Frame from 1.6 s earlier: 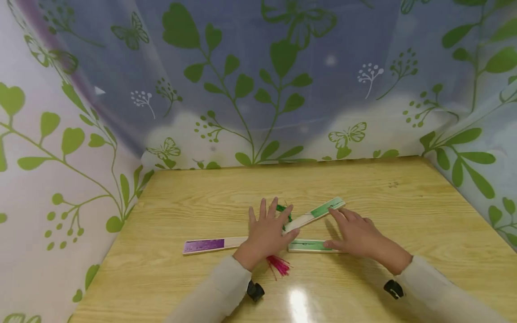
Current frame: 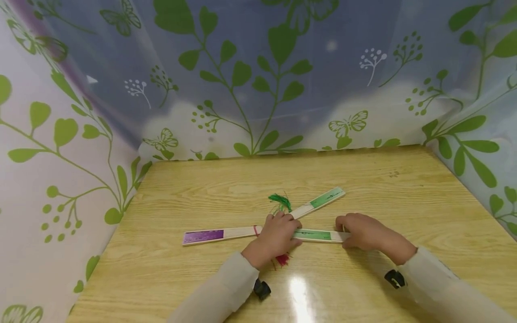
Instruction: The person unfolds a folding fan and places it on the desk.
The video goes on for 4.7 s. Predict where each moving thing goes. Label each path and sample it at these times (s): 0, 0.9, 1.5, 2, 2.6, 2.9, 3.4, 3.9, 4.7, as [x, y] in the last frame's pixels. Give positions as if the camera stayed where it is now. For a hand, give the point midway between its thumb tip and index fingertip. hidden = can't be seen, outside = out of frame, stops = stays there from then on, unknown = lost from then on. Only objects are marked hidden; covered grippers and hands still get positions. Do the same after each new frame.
green folding fan: [326, 236] [318, 223] [310, 217] [297, 217] [285, 215] [289, 212] [290, 208] [288, 208] [290, 199]
left hand: [300, 232] [292, 217] [284, 195] [279, 185] [280, 188] [284, 194] [285, 200] stops
right hand: [336, 236] [328, 228] [315, 228] [296, 228] [287, 219] [289, 214] [291, 210] [289, 212] [296, 206]

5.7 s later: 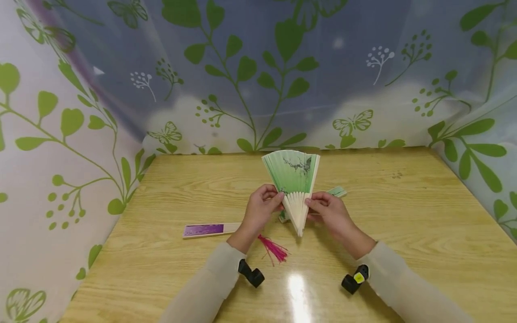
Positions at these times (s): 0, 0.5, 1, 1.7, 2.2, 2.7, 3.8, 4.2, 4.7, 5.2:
green folding fan: [294, 188] [296, 182] [294, 180] [295, 175] [298, 172] [299, 171] [306, 168] [310, 167] [319, 164] [345, 159]
left hand: [281, 191] [278, 189] [273, 187] [270, 186] [270, 185] [271, 185] [275, 188] [278, 188] [284, 180] [308, 169]
right hand: [305, 197] [310, 193] [310, 192] [313, 189] [320, 187] [323, 186] [333, 185] [339, 185] [345, 182] [368, 180]

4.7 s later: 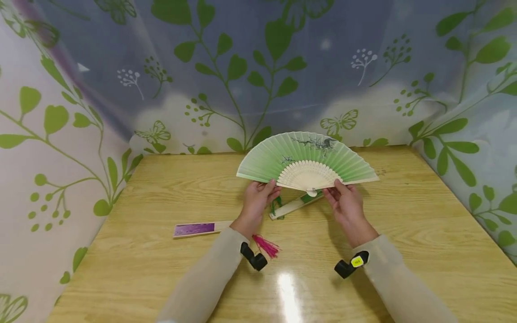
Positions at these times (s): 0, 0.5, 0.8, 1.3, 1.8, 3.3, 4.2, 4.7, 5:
green folding fan: [308, 161] [333, 157] [351, 160] [366, 171] [376, 176] stops
left hand: [274, 178] [298, 167] [312, 167] [328, 171] [344, 178] [340, 166] [306, 164] [299, 185] [297, 197]
right hand: [332, 179] [354, 176] [370, 177] [383, 185] [388, 188] [387, 180] [343, 176] [323, 184] [318, 187]

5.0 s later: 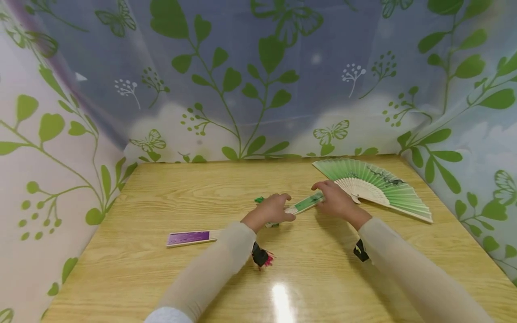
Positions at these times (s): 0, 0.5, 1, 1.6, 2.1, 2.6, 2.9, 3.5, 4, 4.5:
green folding fan with green tassel: [296, 208] [296, 208] [296, 209] [296, 207] [299, 209] [298, 207] [299, 205] [295, 199] [292, 198] [289, 195]
right hand: [312, 195] [307, 201] [307, 201] [309, 199] [308, 195] [308, 184] [315, 176] [297, 190] [293, 192] [290, 193]

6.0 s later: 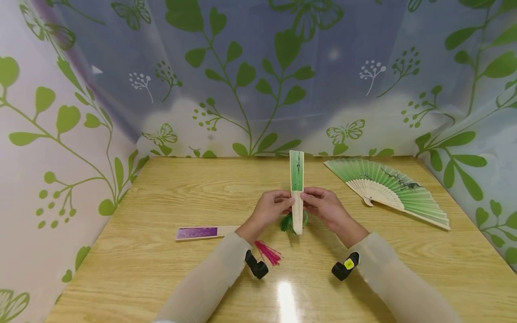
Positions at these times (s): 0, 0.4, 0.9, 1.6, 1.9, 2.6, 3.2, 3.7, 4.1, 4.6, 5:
green folding fan with green tassel: [297, 191] [297, 189] [296, 185] [293, 179] [291, 177] [294, 173] [294, 168] [295, 167] [295, 166] [298, 161] [300, 159]
left hand: [292, 196] [292, 195] [287, 194] [279, 190] [276, 190] [276, 188] [274, 185] [272, 186] [272, 185] [273, 183] [274, 181]
right hand: [299, 191] [301, 191] [304, 190] [307, 187] [308, 186] [313, 186] [316, 182] [317, 182] [319, 181] [325, 179] [327, 178]

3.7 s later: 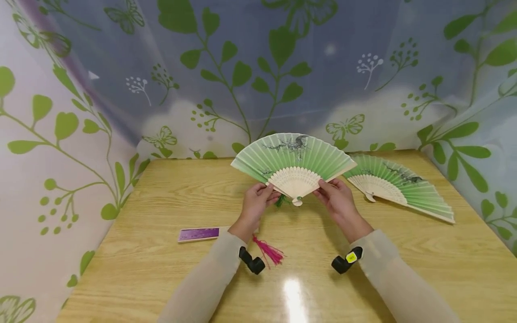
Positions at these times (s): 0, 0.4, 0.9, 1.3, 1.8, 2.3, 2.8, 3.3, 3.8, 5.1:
green folding fan with green tassel: [294, 165] [294, 164] [298, 158] [299, 157] [299, 167] [310, 183] [315, 191] [317, 192] stops
left hand: [272, 185] [272, 184] [273, 181] [274, 180] [270, 180] [279, 183] [282, 187] [282, 184] [284, 183] [281, 176]
right hand: [318, 179] [319, 178] [325, 175] [327, 174] [322, 187] [323, 203] [324, 213] [327, 214] [329, 215] [324, 203]

